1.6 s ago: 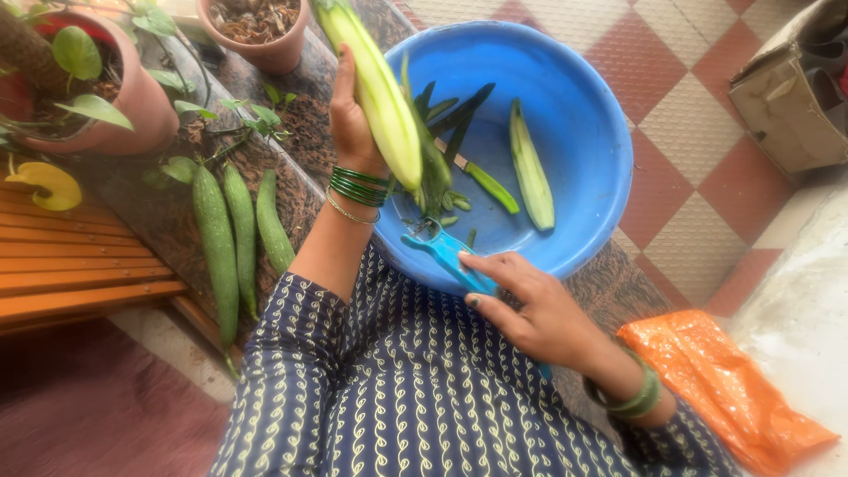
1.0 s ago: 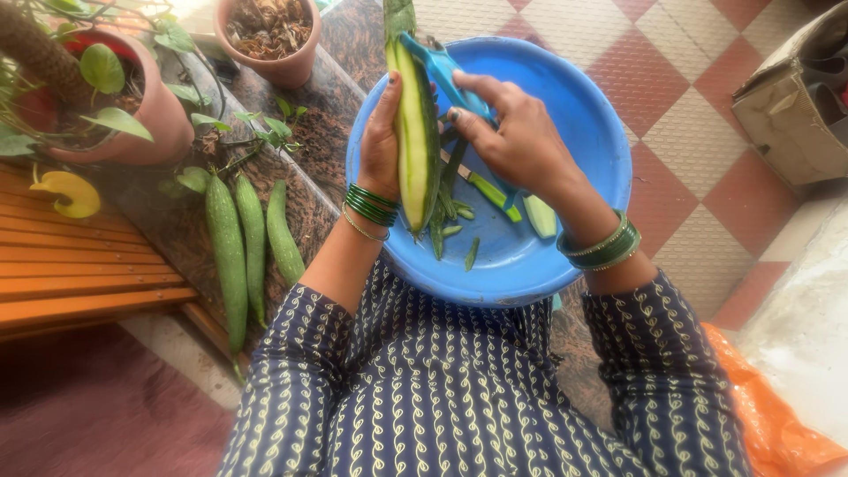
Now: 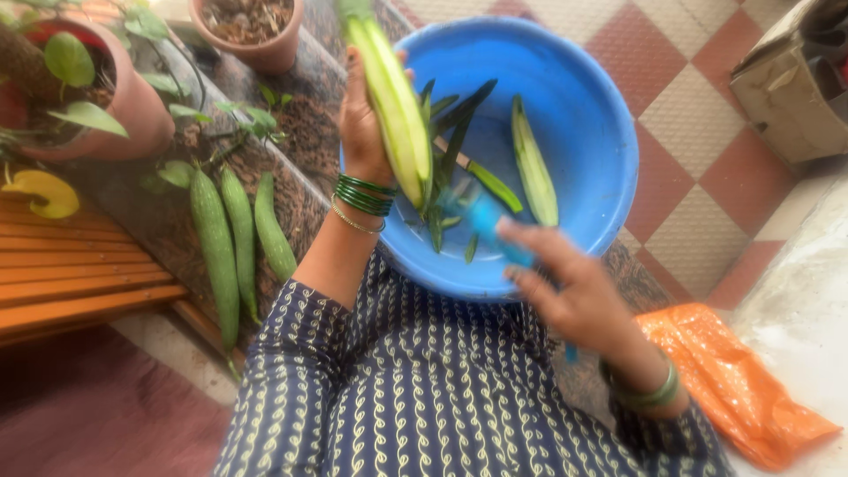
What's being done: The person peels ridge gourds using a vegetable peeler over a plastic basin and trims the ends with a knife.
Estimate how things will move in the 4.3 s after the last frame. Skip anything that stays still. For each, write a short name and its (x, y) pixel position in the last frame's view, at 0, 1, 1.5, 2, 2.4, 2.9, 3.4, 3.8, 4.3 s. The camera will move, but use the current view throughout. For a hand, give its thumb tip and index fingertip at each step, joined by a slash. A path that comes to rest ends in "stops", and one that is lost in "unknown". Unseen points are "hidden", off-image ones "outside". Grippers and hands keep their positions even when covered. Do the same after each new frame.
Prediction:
partly peeled ridge gourd: (392, 103) (403, 122) (411, 120) (390, 103) (419, 67) (425, 90) (382, 79) (416, 83) (393, 86)
blue vegetable peeler: (501, 238) (475, 279) (464, 127) (443, 177) (466, 149) (489, 139) (472, 269) (470, 199) (465, 236)
left hand: (343, 57)/(393, 55) (366, 56)/(401, 61) (379, 63)/(421, 62) (346, 68)/(395, 51) (393, 81)/(428, 63) (400, 75)/(438, 69) (353, 59)/(390, 46) (396, 70)/(414, 44) (381, 75)/(368, 44)
right hand: (500, 291)/(484, 247) (480, 300)/(469, 258) (440, 168)/(476, 96) (434, 219)/(456, 144) (454, 180)/(462, 114) (488, 168)/(483, 111) (473, 299)/(464, 252) (473, 233)/(474, 175) (463, 266)/(465, 215)

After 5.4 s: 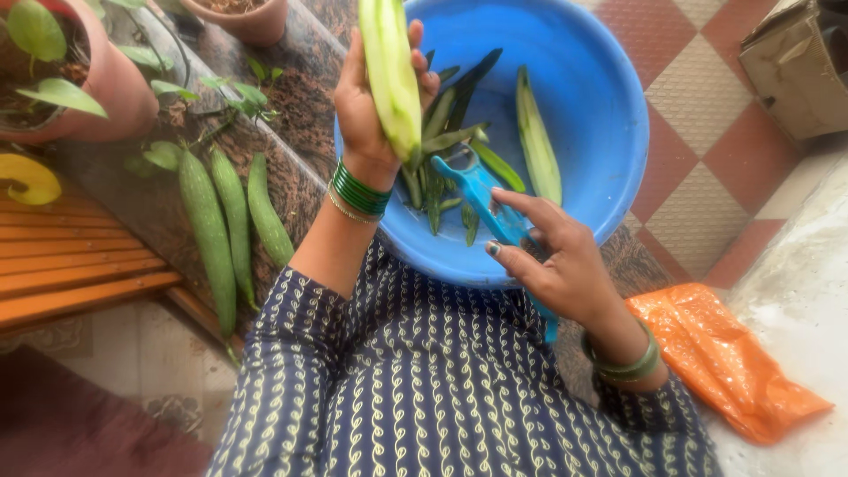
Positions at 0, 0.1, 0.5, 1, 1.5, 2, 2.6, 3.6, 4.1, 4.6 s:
partly peeled ridge gourd: (391, 69) (398, 69) (411, 72) (467, 122) (420, 49) (403, 71) (393, 66) (396, 66) (392, 57) (391, 48)
blue vegetable peeler: (496, 215) (492, 209) (508, 203) (615, 65) (509, 102) (466, 117) (474, 227) (511, 166) (457, 181) (465, 192)
left hand: (344, 30)/(389, 10) (345, 32)/(402, 16) (375, 42)/(416, 25) (449, 91)/(506, 69) (375, 39)/(438, 33) (366, 32)/(417, 50) (358, 24)/(395, 25) (351, 27)/(409, 14) (374, 28)/(408, 35) (363, 39)/(394, 23)
right hand: (497, 253)/(500, 195) (489, 243)/(488, 182) (514, 244)/(508, 179) (601, 60)/(617, 3) (492, 133)/(518, 72) (459, 150)/(462, 88) (480, 255)/(468, 205) (511, 201)/(505, 144) (455, 207)/(448, 156) (457, 215)/(462, 155)

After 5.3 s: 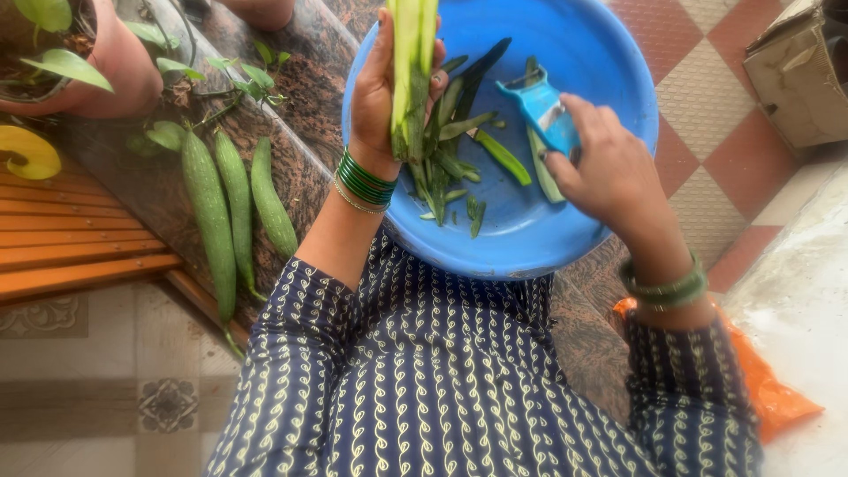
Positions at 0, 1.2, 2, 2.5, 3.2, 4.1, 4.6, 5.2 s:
partly peeled ridge gourd: (412, 60) (418, 79) (427, 54) (421, 48) (409, 73) (421, 85) (424, 80) (423, 63)
blue vegetable peeler: (550, 122) (497, 140) (476, 172) (490, 182) (538, 91) (479, 162) stops
green-handled knife: (494, 148) (494, 148) (494, 148) (494, 148) (494, 148) (474, 141) (484, 124) (512, 79)
left hand: (376, 16)/(421, 13) (380, 32)/(427, 15) (406, 40)/(408, 1) (402, 39)/(403, 1) (379, 37)/(421, 18) (394, 44)/(439, 41) stops
right hand: (554, 155)/(568, 99) (515, 172)/(519, 111) (477, 218)/(474, 158) (493, 240)/(500, 175) (529, 133)/(530, 119) (478, 144)/(483, 133) (487, 157)/(497, 142) (517, 123)/(512, 120)

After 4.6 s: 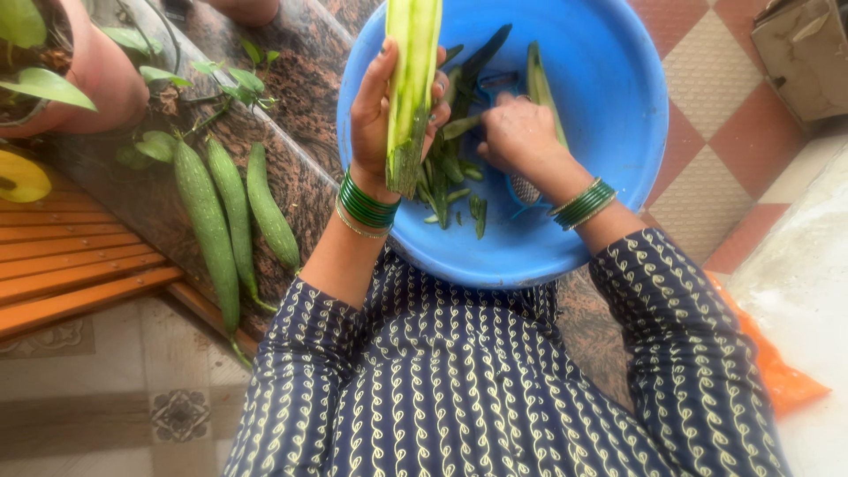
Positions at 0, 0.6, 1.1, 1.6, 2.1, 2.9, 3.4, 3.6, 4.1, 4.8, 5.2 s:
partly peeled ridge gourd: (412, 80) (410, 62) (430, 71) (433, 76) (432, 75) (423, 72) (423, 63) (421, 64) (414, 61) (424, 62) (427, 64)
green-handled knife: (478, 135) (501, 115) (446, 77) (427, 86) (403, 107) (404, 110) (403, 115) (402, 117) (394, 133) (394, 140) (393, 140)
left hand: (382, 45)/(423, 37) (376, 42)/(422, 37) (398, 44)/(437, 36) (406, 52)/(447, 44) (404, 50)/(444, 39) (399, 45)/(433, 40) (395, 40)/(432, 29) (396, 39)/(433, 30) (389, 36)/(422, 25) (414, 45)/outside (412, 48)/(410, 2)
right hand: (485, 152)/(494, 135) (512, 117)/(507, 114) (456, 111)/(488, 110) (435, 127)/(466, 124) (430, 128)/(452, 139) (417, 196)/(464, 146) (412, 195)/(459, 146) (411, 191)/(459, 148) (405, 183)/(453, 154) (409, 187)/(464, 162) (419, 179)/(459, 157)

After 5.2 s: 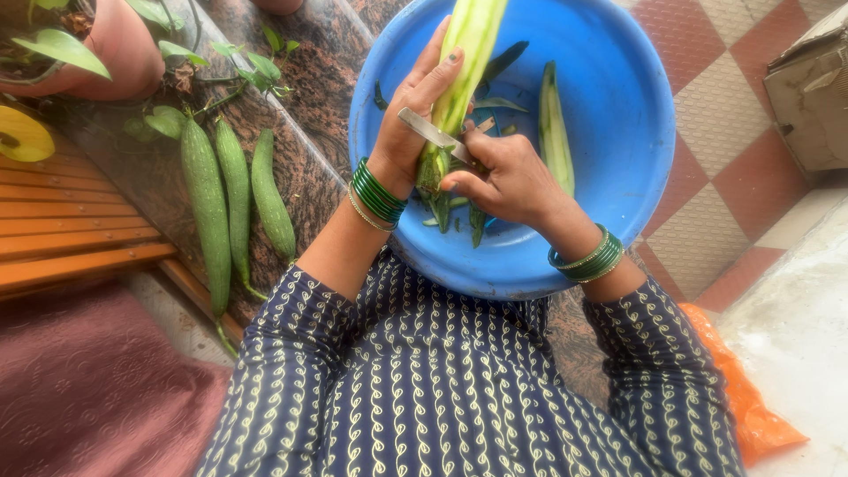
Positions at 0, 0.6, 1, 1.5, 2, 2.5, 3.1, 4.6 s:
partly peeled ridge gourd: (461, 77) (466, 74) (466, 73) (453, 65) (413, 65) (402, 66) (395, 65) (420, 41)
green-handled knife: (453, 146) (442, 155) (444, 160) (437, 159) (460, 144) (459, 128) (462, 119) (478, 166)
left hand: (451, 59)/(452, 15) (459, 60)/(467, 21) (455, 56)/(465, 19) (442, 50)/(445, 11) (402, 39)/(375, 21) (388, 45)/(357, 48) (386, 52)/(357, 51) outside
right hand: (439, 187)/(480, 170) (435, 176)/(477, 173) (425, 208)/(475, 175) (421, 209)/(478, 175) (440, 180)/(498, 158) (446, 147)/(497, 140) (458, 126)/(496, 136) (490, 132)/(507, 199)

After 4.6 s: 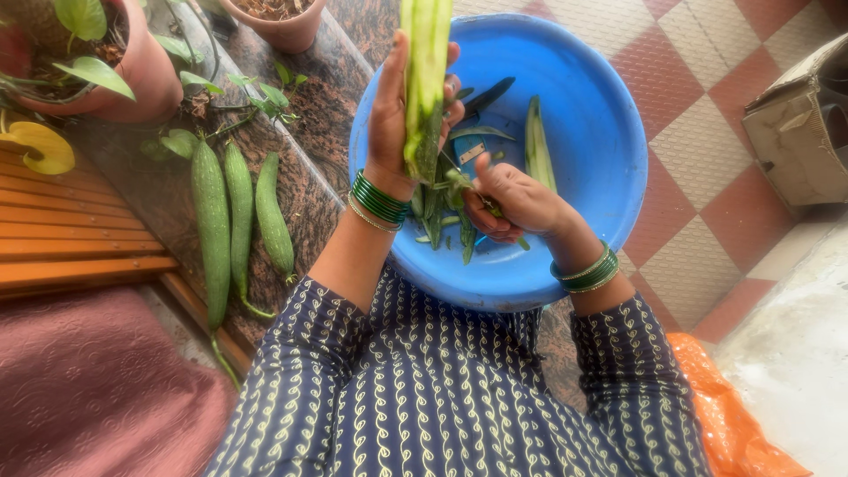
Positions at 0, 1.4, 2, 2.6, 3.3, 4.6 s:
partly peeled ridge gourd: (425, 77) (472, 98) (469, 98) (465, 96) (465, 98) (457, 96)
green-handled knife: (474, 189) (465, 151) (466, 147) (476, 135) (463, 146) (451, 176)
left hand: (392, 40)/(436, 34) (461, 83)/(490, 89) (456, 77)/(478, 84) (449, 75)/(477, 84) (456, 77)/(479, 83) (448, 71)/(468, 84)
right hand: (486, 159)/(500, 221) (457, 172)/(486, 177) (430, 224)/(479, 180) (432, 221)/(482, 168) (431, 209)/(482, 185) (431, 200)/(474, 197)

